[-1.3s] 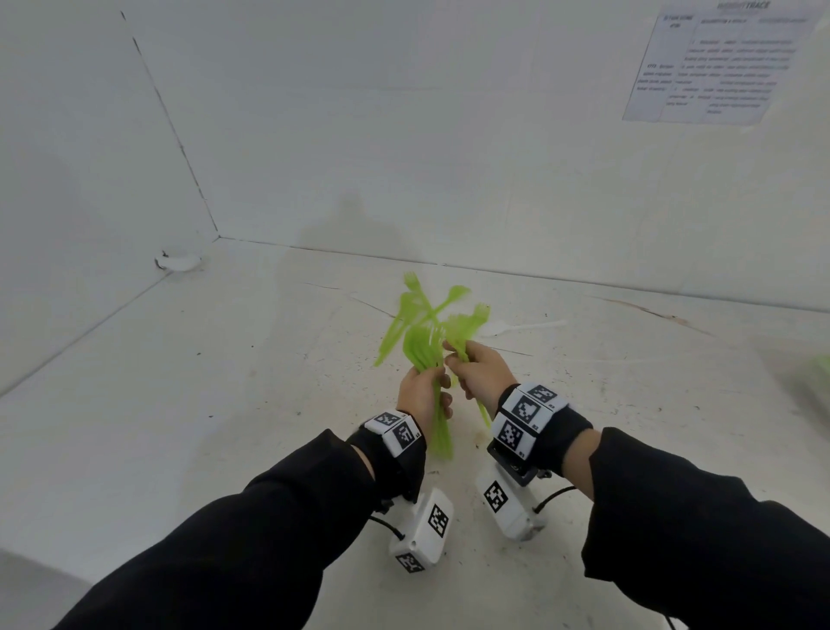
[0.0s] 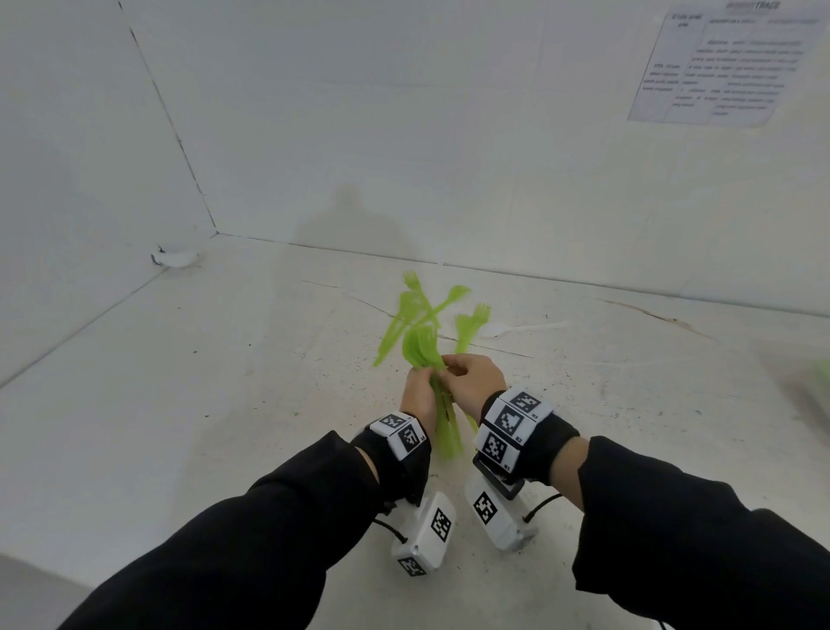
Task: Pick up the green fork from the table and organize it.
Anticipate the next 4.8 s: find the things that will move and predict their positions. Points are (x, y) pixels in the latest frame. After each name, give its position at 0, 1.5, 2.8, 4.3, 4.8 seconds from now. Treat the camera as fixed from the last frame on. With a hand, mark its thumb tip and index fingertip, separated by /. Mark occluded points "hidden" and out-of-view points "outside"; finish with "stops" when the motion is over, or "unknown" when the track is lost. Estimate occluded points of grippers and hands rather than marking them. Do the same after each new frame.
bunch of green plastic forks: (436, 390) (427, 384) (398, 358) (414, 358) (407, 356)
green plastic fork: (466, 335) (466, 335) (468, 336) (425, 336) (415, 337)
left hand: (431, 369)/(459, 373) (427, 352)/(444, 356) (396, 332)/(406, 337) (415, 332)/(428, 338) (405, 336)/(414, 339)
right hand: (436, 370)/(438, 357) (417, 373)/(427, 378) (463, 336)/(479, 328) (417, 325)/(412, 334) (410, 327)/(406, 347)

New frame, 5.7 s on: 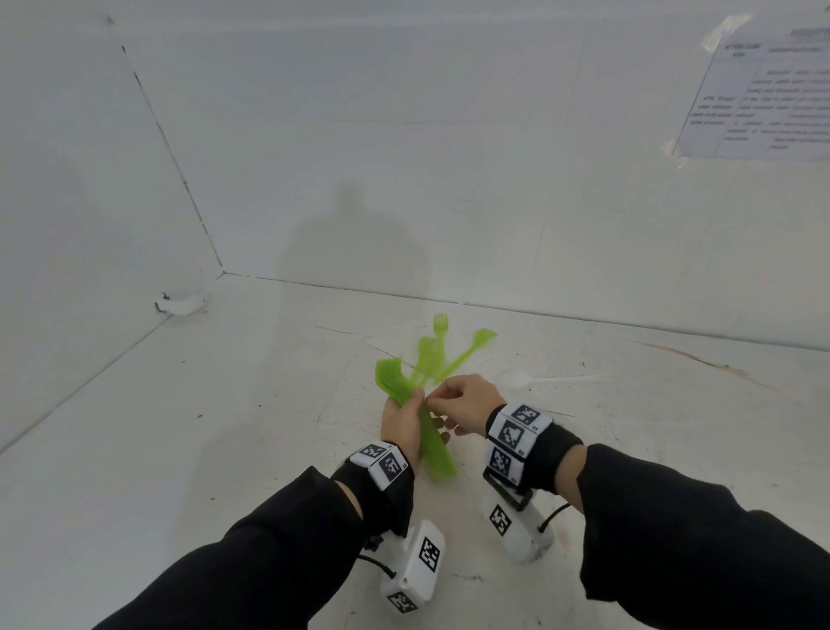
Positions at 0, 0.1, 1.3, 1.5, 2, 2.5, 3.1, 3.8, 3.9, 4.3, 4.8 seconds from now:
bunch of green plastic forks: (420, 420) (416, 419) (409, 432) (408, 432) (426, 427) (441, 441) (437, 443) (392, 445) (396, 445) (384, 443) (383, 446)
green plastic fork: (464, 356) (464, 356) (466, 348) (465, 345) (465, 414) (470, 429) hidden hidden hidden hidden hidden
green plastic fork: (440, 340) (440, 340) (453, 364) (460, 354) (457, 420) (464, 434) hidden hidden hidden hidden hidden
green plastic fork: (427, 365) (427, 365) (427, 365) (427, 365) (427, 365) (427, 365) (427, 365) (426, 376) (421, 363) (410, 362) (396, 360)
green plastic fork: (421, 361) (421, 361) (421, 361) (421, 361) (421, 361) (421, 361) (421, 361) (421, 361) (421, 361) (377, 360) (386, 353)
left hand: (421, 392)/(422, 396) (417, 391)/(419, 396) (415, 405)/(414, 408) (412, 404)/(412, 409) (429, 403)/(429, 403) (445, 416)/(445, 414) (436, 414)/(438, 413) (395, 414)/(392, 415) (397, 416)/(395, 416) (386, 416)/(386, 416) (383, 416)/(382, 418)
right hand: (429, 402)/(430, 406) (448, 371)/(443, 377) (457, 360)/(464, 365) (464, 357)/(467, 360) (442, 421)/(452, 413) (454, 443)/(457, 434) (435, 421)/(432, 419) (423, 364)/(437, 360) (422, 357)/(431, 354) (388, 351)/(396, 350) (388, 356)/(390, 367)

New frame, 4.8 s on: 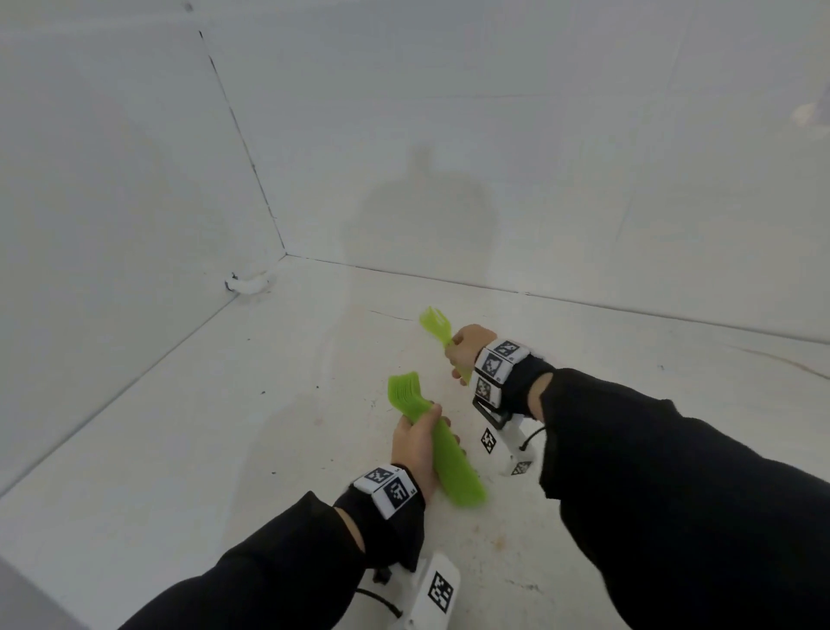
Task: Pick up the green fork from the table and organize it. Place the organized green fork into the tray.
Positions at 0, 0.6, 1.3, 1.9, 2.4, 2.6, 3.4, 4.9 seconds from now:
bunch of green plastic forks: (438, 439) (516, 461) (621, 512) (604, 560) (558, 575) (555, 580) outside outside
green plastic fork: (455, 352) (544, 464) hidden hidden hidden hidden hidden hidden
green plastic fork: (451, 348) (574, 496) hidden hidden hidden hidden hidden hidden
left hand: (439, 409)/(438, 411) (515, 436)/(516, 428) (614, 480)/(606, 465) (607, 534)/(594, 500) (552, 535)/(546, 515) (545, 540)/(544, 513) outside outside
right hand: (446, 347)/(447, 358) (520, 457)/(527, 449) (633, 500)/(611, 471) (607, 551)/(589, 517) (561, 587)/(540, 541) (547, 598)/(537, 542) outside outside

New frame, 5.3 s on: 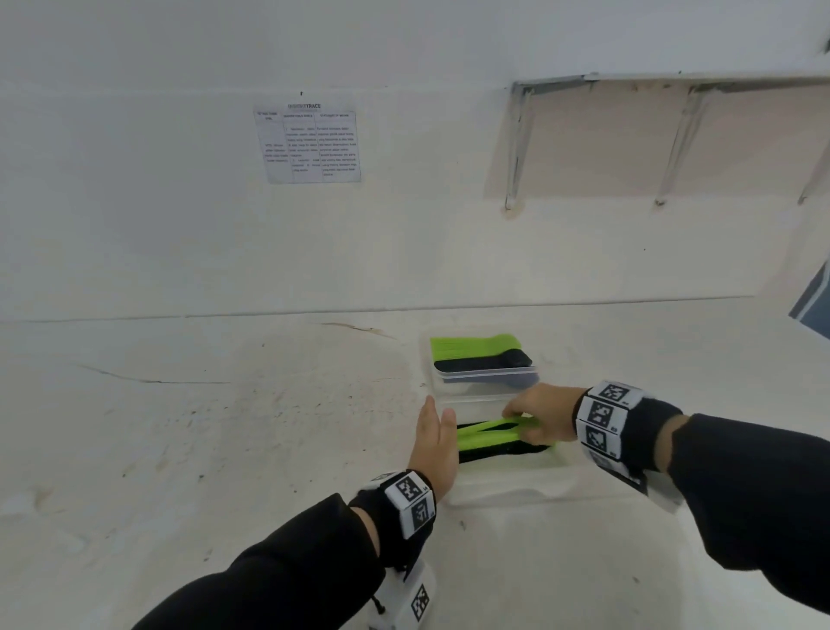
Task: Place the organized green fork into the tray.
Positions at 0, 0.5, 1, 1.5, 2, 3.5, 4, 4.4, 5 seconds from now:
left hand: (450, 409)/(433, 393) (451, 412)/(431, 392) (451, 413)/(431, 393) (452, 415)/(431, 395) (453, 416)/(431, 396) (465, 440)/(428, 392) stops
right hand: (517, 436)/(503, 414) (515, 435)/(499, 405) (510, 436)/(513, 414) (558, 458)/(545, 414) (542, 439)/(533, 395) (523, 446)/(510, 407) (519, 429)/(524, 405) (536, 432)/(526, 392) (537, 433)/(524, 399)

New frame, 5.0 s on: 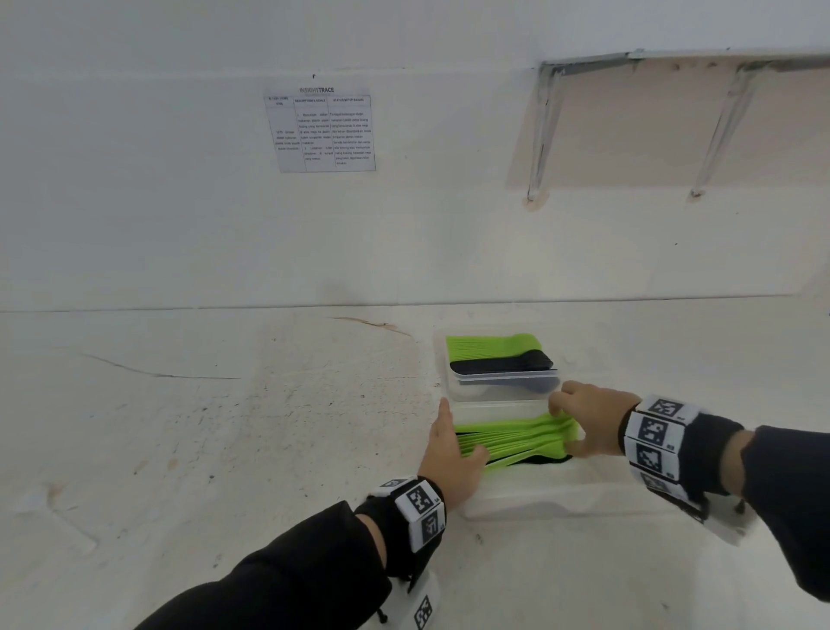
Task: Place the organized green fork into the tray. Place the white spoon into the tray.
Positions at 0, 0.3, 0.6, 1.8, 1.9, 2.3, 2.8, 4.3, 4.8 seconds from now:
left hand: (483, 448)/(443, 397) (488, 460)/(479, 398) (471, 447)/(490, 434) (485, 458)/(490, 422) (482, 458)/(490, 418) (471, 426)/(446, 391) (465, 427)/(444, 396) (223, 549)/(227, 491) unknown
right hand: (560, 442)/(546, 405) (567, 454)/(556, 406) (570, 451)/(562, 406) (548, 454)/(524, 411) (556, 457)/(530, 421) (552, 445)/(539, 418) (553, 451)/(537, 409) (161, 448)/(175, 446) unknown

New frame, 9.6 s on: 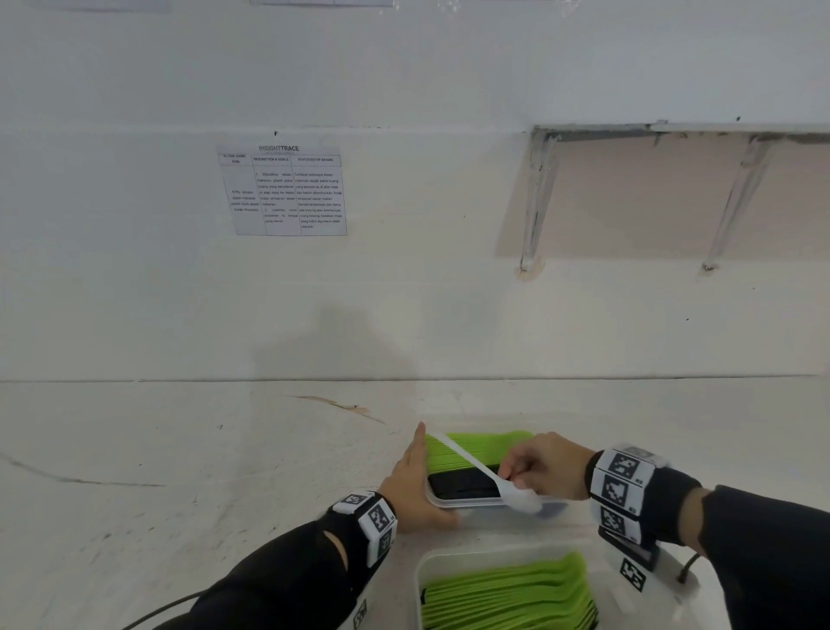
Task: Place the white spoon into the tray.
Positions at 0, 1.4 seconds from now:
white plastic spoon: (488, 473) (508, 499)
right hand: (516, 477)/(497, 473) (541, 463)/(557, 450)

